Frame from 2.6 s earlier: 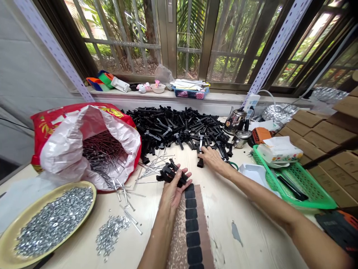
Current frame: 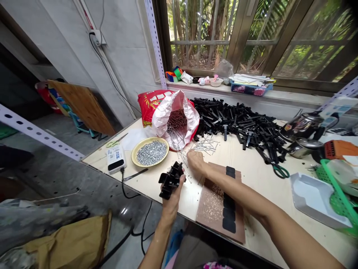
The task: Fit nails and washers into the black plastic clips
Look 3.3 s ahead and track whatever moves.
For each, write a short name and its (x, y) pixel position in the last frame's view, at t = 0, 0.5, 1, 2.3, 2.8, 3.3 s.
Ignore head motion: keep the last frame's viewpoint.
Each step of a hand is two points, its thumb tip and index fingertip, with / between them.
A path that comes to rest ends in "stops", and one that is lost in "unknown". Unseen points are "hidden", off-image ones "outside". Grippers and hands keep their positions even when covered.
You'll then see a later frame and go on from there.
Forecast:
bunch of black plastic clips: (171, 180) (175, 179) (179, 178) (179, 167) (190, 162) (181, 161)
right hand: (191, 158)/(189, 158) (199, 153)/(199, 142) (202, 175)/(206, 178) (200, 153)/(198, 154) (201, 152)/(201, 152) (208, 144)/(209, 147)

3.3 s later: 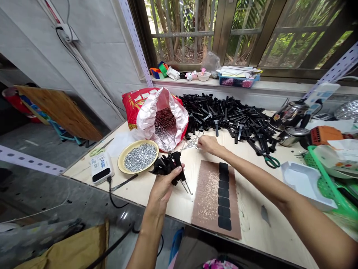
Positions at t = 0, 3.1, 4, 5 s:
bunch of black plastic clips: (169, 166) (187, 159) (196, 163) (196, 146)
left hand: (183, 169)/(178, 161) (193, 169)/(191, 164) (200, 169)/(197, 164) (191, 152)/(191, 156)
right hand: (198, 144)/(200, 146) (206, 138)/(201, 139) (194, 152)/(191, 128) (193, 148)/(191, 144)

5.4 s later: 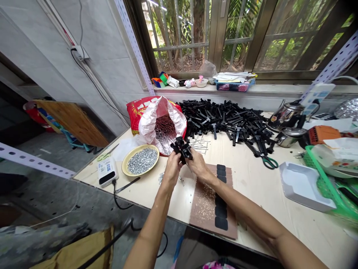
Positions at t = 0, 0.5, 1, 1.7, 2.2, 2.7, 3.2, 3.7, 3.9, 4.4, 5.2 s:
bunch of black plastic clips: (182, 149) (179, 150) (182, 153) (189, 153) stops
black plastic clip with nail: hidden hidden hidden (181, 167) (202, 160) (207, 175) (208, 176) (215, 178) (217, 177) (220, 183) (220, 185)
right hand: (185, 156)/(181, 153) (184, 157)/(180, 155) (185, 153)/(185, 156) (188, 180)/(182, 183) (202, 161)/(195, 152) (186, 181)/(185, 182) (185, 175)/(179, 172) (192, 174)/(189, 173) (198, 174)/(199, 174) (201, 175)/(204, 178) (203, 177)/(203, 179)

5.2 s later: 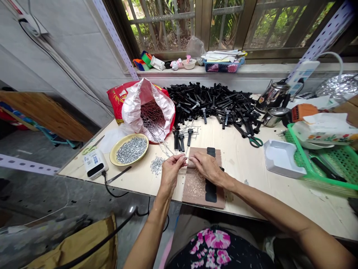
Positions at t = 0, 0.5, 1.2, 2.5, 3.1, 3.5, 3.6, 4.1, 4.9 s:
black plastic clip with nail: (208, 165) (206, 163) (240, 176) hidden hidden hidden hidden hidden hidden
black plastic clip with nail: (190, 137) (190, 137) (190, 137) (190, 137) (189, 135) (192, 140) (194, 143) (184, 168) (186, 170)
left hand: (186, 157)/(185, 155) (190, 156)/(188, 154) (196, 159)/(191, 153) (192, 161)/(191, 157) (156, 173)/(157, 172) (159, 173)/(161, 173) (158, 173)/(161, 173) (160, 163)/(161, 167) (166, 161)/(164, 161)
right hand: (192, 159)/(192, 161) (197, 161)/(196, 158) (222, 170)/(219, 174) (300, 219)/(289, 212) (186, 146)/(189, 148) (187, 143)/(183, 144) (187, 144)/(182, 143) (174, 169)/(168, 166) (175, 167)/(169, 165)

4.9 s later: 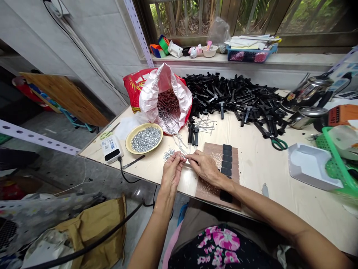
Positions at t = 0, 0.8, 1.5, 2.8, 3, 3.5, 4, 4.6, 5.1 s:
black plastic clip with nail: (201, 164) (203, 162) (211, 164) (229, 161) (228, 161) (231, 161) (229, 166) (228, 171) (229, 166)
left hand: (182, 153)/(179, 153) (184, 156)/(182, 155) (190, 158)/(188, 156) (196, 159)/(195, 158) (196, 159)/(195, 158) (198, 159)/(196, 159) (196, 163)/(196, 164) (195, 166)/(195, 169) (197, 165)/(196, 168)
right hand: (191, 161)/(184, 158) (194, 161)/(187, 157) (199, 162)/(196, 160) (204, 160)/(203, 162) (203, 160)/(204, 162) (203, 160)/(204, 162) (203, 165)/(203, 164) (204, 169)/(202, 170) (202, 167)/(203, 167)

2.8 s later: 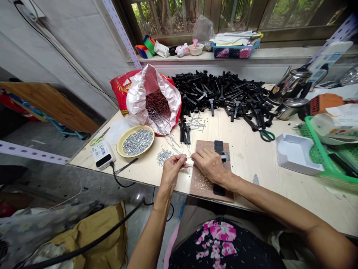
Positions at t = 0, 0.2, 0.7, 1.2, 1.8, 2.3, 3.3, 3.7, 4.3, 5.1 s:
black plastic clip with nail: (218, 157) (217, 157) (220, 156) (218, 161) (217, 166) (218, 160) (224, 154) (233, 162) (242, 163) (245, 162)
left hand: (187, 157)/(186, 157) (187, 158)/(186, 157) (188, 157)/(187, 157) (187, 162)/(187, 162) (185, 164)/(186, 167) (187, 163)/(187, 166) (189, 162)/(189, 160) (200, 162)/(199, 161) (206, 156)/(204, 157) (208, 156)/(207, 157)
right hand: (195, 158)/(195, 160) (194, 158)/(195, 160) (194, 158)/(195, 159) (194, 163)/(194, 162) (195, 167)/(193, 168) (193, 164)/(194, 165) (198, 160)/(202, 161) (207, 163)/(207, 161) (218, 158)/(216, 158) (219, 158)/(218, 158)

